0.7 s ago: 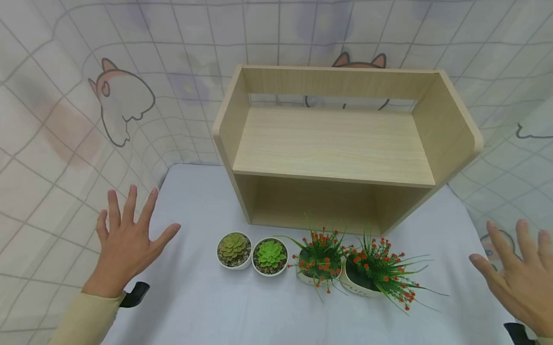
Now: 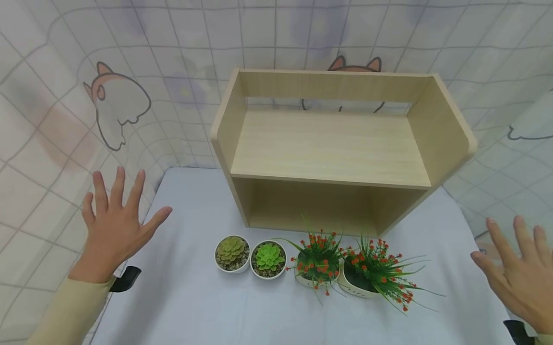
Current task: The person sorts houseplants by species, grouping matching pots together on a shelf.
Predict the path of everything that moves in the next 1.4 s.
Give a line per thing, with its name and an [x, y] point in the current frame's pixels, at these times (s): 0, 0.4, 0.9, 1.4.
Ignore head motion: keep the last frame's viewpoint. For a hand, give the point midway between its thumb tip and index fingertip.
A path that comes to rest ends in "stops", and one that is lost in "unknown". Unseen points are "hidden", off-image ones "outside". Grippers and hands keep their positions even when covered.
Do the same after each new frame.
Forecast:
left hand: [158, 191] [158, 175] [168, 149] [191, 127]
right hand: [473, 233] [471, 226] [451, 232] [424, 250]

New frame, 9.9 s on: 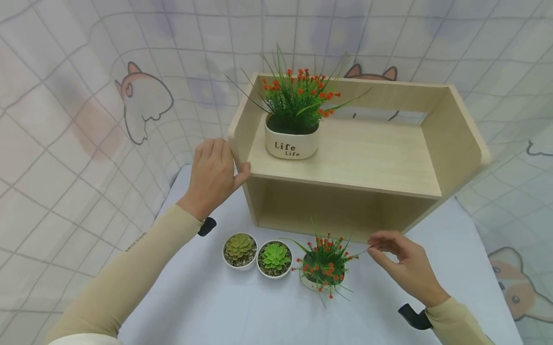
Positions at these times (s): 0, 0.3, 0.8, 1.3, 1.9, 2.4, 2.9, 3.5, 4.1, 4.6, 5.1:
orange-flowered plant in white oval pot: [323, 267] [323, 267] [323, 267] [324, 265] [325, 266] [338, 264] [356, 247] [361, 238] [370, 229] hidden hidden
right hand: [366, 243] [360, 255] [353, 261] [334, 269] [331, 269] [346, 262] [363, 247] [371, 239] [376, 229] unknown

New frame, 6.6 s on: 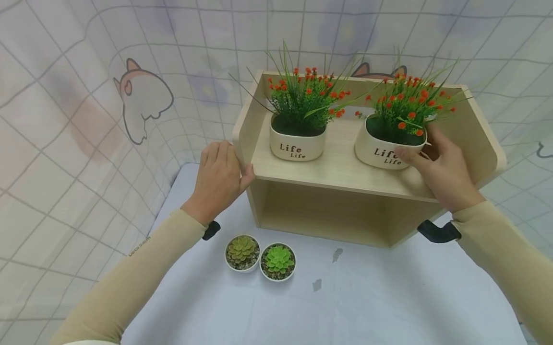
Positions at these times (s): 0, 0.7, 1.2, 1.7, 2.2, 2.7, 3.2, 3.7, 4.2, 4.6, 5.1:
bright green succulent in round white pot: [278, 262] [278, 262] [278, 262] [278, 262] [278, 262] [278, 262] [278, 262] [279, 261] [282, 263] [294, 258] [316, 244]
right hand: [402, 134] [407, 131] [416, 150] [386, 199] [341, 228] [308, 243] [287, 259] [280, 258] [282, 259] [293, 256] [315, 243]

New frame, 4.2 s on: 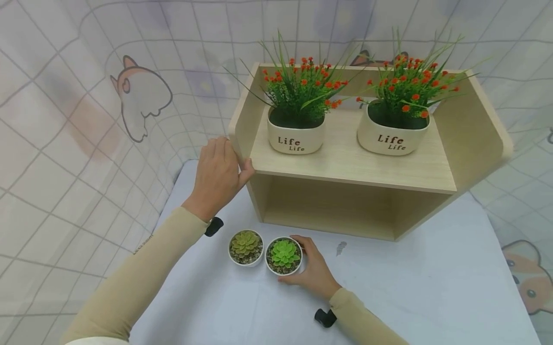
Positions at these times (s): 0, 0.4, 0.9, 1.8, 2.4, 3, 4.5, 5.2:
bright green succulent in round white pot: [284, 257] [296, 253] [318, 238] [358, 207] [362, 198] stops
right hand: [284, 253] [295, 250] [317, 237] [356, 206] [359, 193] [359, 193] [295, 235] [254, 247]

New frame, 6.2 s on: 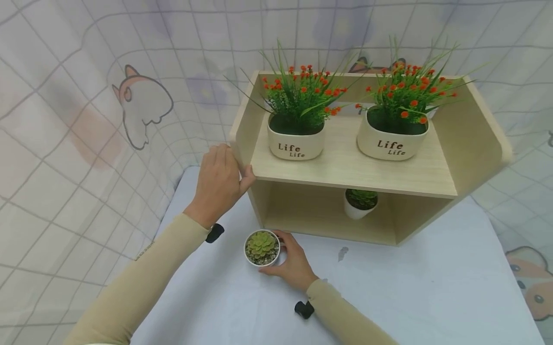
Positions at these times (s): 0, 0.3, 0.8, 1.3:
olive green succulent in round white pot: [262, 248] [270, 242] [279, 232] [288, 218]
right hand: [264, 247] [272, 241] [282, 232] [289, 219]

